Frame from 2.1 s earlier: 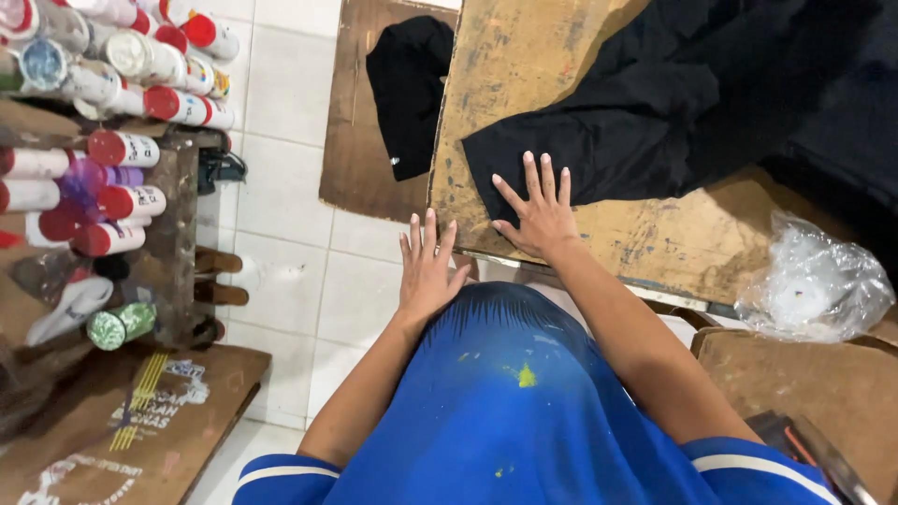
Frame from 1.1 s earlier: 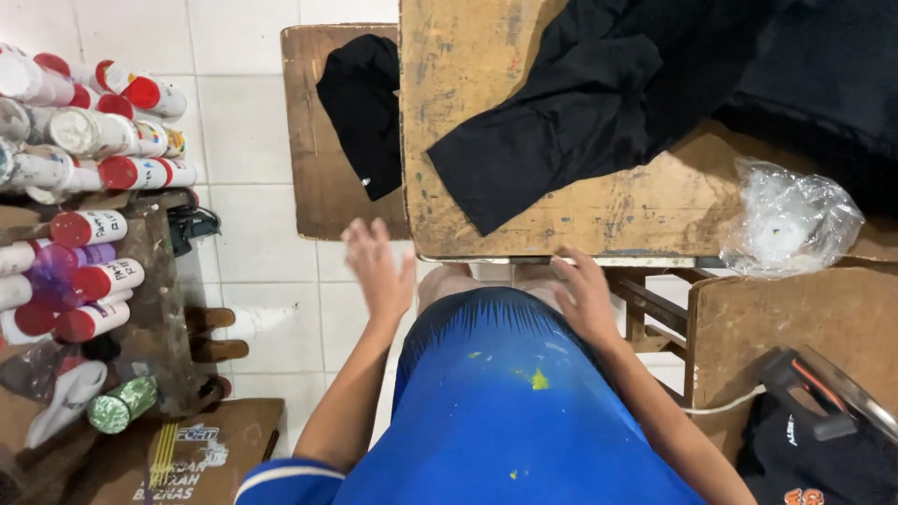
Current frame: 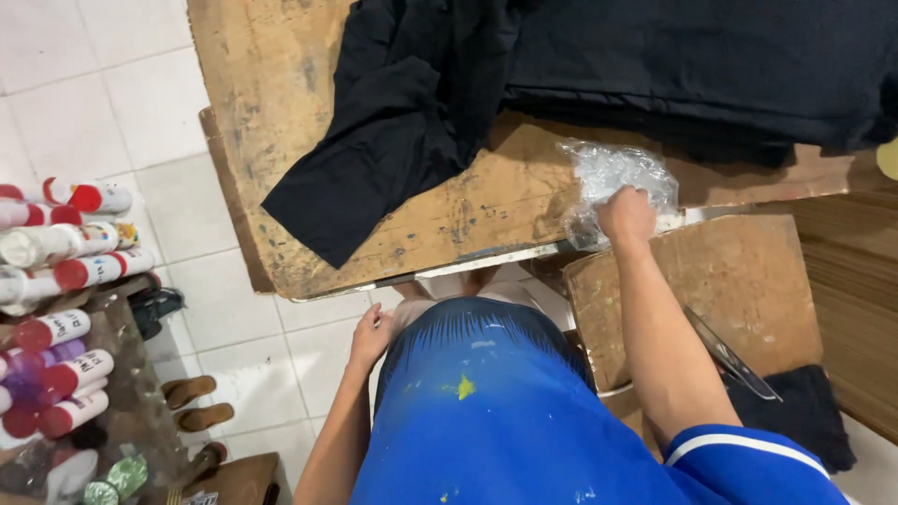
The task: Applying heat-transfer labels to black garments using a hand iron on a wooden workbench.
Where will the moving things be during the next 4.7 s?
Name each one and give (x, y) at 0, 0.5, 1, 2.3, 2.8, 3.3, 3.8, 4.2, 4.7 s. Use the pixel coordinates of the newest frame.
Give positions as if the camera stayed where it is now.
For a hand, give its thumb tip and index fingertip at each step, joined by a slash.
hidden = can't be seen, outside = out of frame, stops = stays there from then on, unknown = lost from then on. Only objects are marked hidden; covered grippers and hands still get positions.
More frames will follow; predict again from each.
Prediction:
heat-transfer label with white lettering: hidden hidden (622, 205) (629, 218) (631, 215) (627, 214) (395, 258) (340, 272) (348, 262)
left hand: (388, 309)/(378, 304) (398, 325)/(386, 320) (397, 320)/(388, 311) (330, 285)/(344, 264) (332, 268)/(343, 249) (337, 273)/(348, 254) (337, 257)/(371, 259) (341, 281)/(348, 270) (329, 273)/(326, 257)
right hand: (596, 208)/(618, 204) (601, 207)/(608, 206) (616, 210)/(620, 201) (627, 218)/(625, 215) (632, 216)/(635, 214) (638, 233)/(642, 224) (407, 245)/(407, 233) (352, 260)/(326, 255) (372, 258)/(371, 255)

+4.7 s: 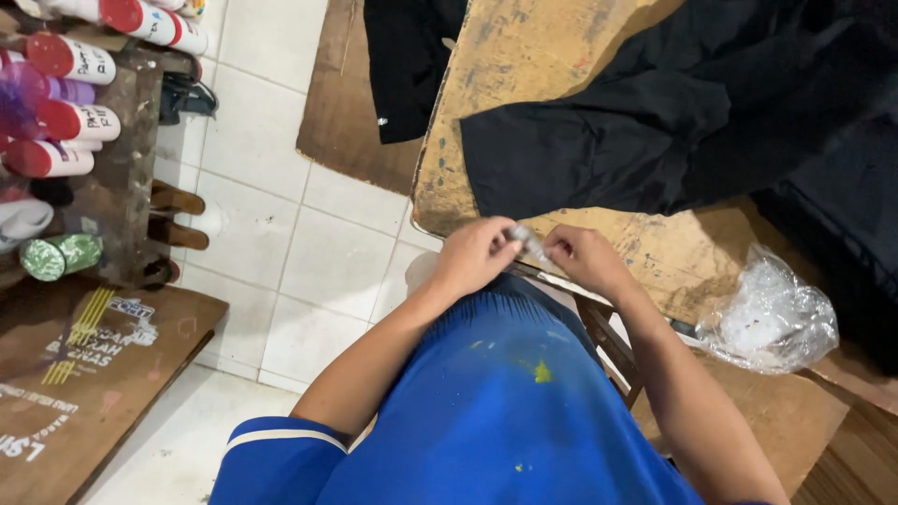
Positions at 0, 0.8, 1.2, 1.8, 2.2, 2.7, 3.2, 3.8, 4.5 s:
heat-transfer label with white lettering: (529, 243) (527, 171) (516, 170) stops
left hand: (516, 247)/(514, 226) (514, 209)/(497, 155) (513, 208)/(496, 154) (508, 211)/(495, 156) (507, 211)/(496, 155) (508, 210)/(496, 155) (499, 213)/(483, 157) (488, 227)/(484, 188) (499, 214)/(511, 170)
right hand: (549, 252)/(547, 247) (534, 182)/(535, 179) (524, 184)/(527, 179) (521, 186)/(522, 181) (519, 186)/(519, 181) (520, 185)/(519, 181) (521, 185)/(517, 182) (521, 188)/(518, 184) (533, 204)/(521, 182)

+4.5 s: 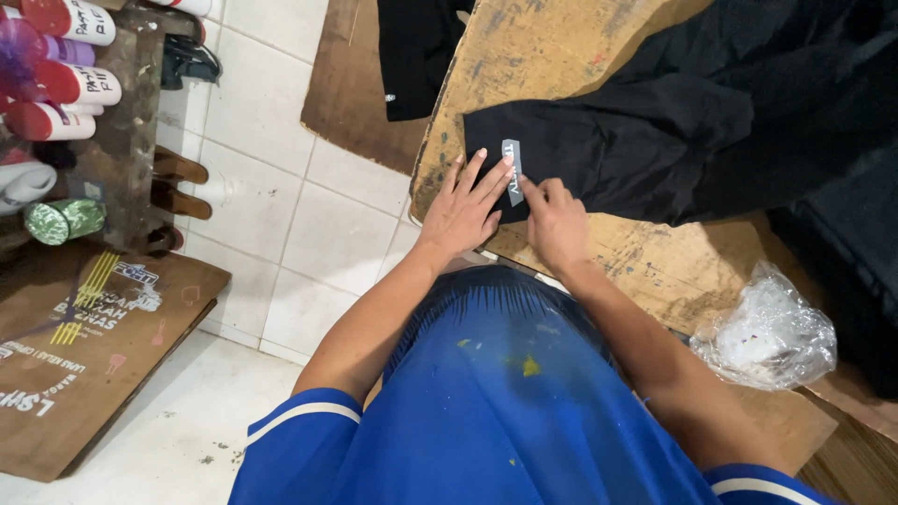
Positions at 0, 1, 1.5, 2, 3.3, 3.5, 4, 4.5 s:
left hand: (499, 213)/(514, 169) (499, 216)/(514, 171) (510, 204)/(519, 160) (501, 194)/(512, 155) (475, 217)/(487, 183) (489, 212)/(511, 177) stops
right hand: (534, 206)/(524, 182) (533, 213)/(518, 184) (534, 214)/(518, 185) (534, 214)/(518, 184) (537, 213)/(519, 186) (537, 213)/(521, 186) (541, 215)/(524, 191) (523, 186)/(520, 149)

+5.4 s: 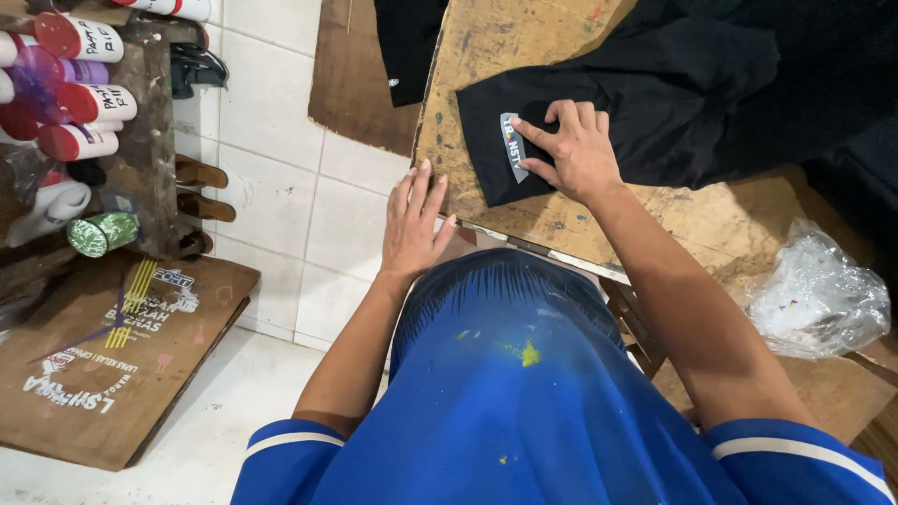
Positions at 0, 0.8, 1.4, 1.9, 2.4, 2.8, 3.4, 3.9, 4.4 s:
left hand: (454, 217)/(446, 177) (492, 231)/(497, 191) (496, 229)/(506, 191) (488, 231)/(498, 196) (502, 233)/(505, 184) (495, 205)/(500, 165) (501, 199)/(504, 155) stops
right hand: (523, 164)/(519, 123) (522, 163)/(517, 120) (523, 163)/(518, 121) (523, 163)/(517, 122) (522, 164)/(517, 122) (522, 163)/(518, 123) (523, 164)/(519, 123) (537, 170)/(539, 124) (589, 324)/(598, 319)

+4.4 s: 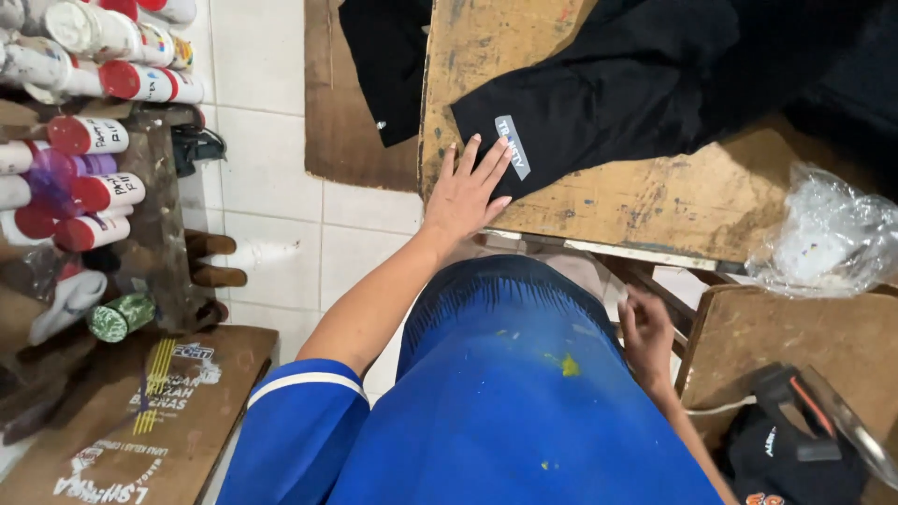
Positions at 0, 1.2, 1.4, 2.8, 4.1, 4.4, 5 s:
electric hand iron: (824, 419) (824, 422) (864, 415) (566, 195) (547, 136) (546, 139) (536, 146)
left hand: (507, 197)/(510, 149) (507, 201)/(508, 152) (506, 201)/(508, 152) (506, 197)/(510, 148) (506, 197)/(509, 146) (506, 199)/(509, 147) (480, 165)/(465, 130)
right hand: (618, 302)/(626, 296) (807, 429)/(811, 443) (873, 427)/(870, 436) (552, 201)/(588, 199) (544, 149)/(580, 145) (545, 150)/(582, 143) (539, 153)/(574, 149)

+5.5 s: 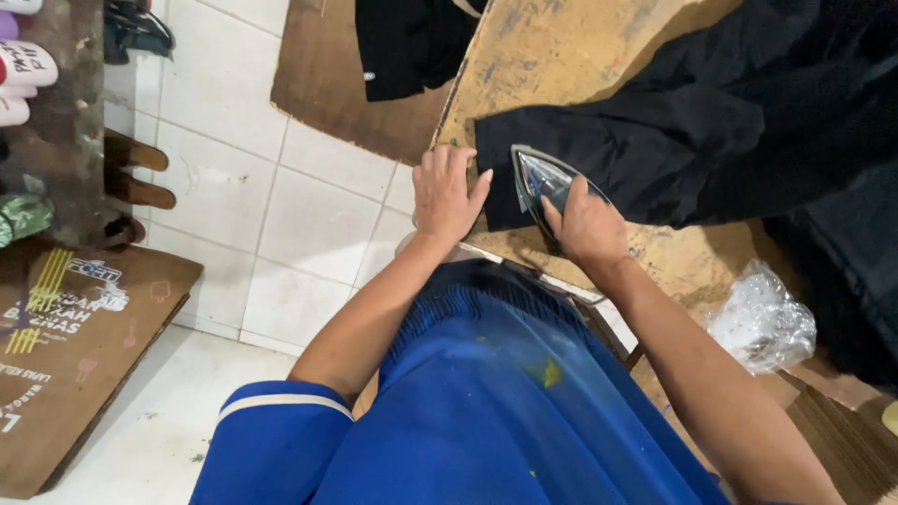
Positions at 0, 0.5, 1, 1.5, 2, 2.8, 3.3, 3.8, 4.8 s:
electric hand iron: (557, 194) (556, 214) (559, 216) (571, 231) (566, 232) (566, 237) (575, 249) (567, 245) (551, 193)
right hand: (543, 201)/(575, 204) (549, 225)/(579, 225) (541, 223)/(573, 224) (544, 242)/(576, 239) (542, 241)/(574, 241) (545, 245)/(576, 242) (560, 257)/(589, 256) (547, 251)/(578, 253) (541, 201)/(570, 202)

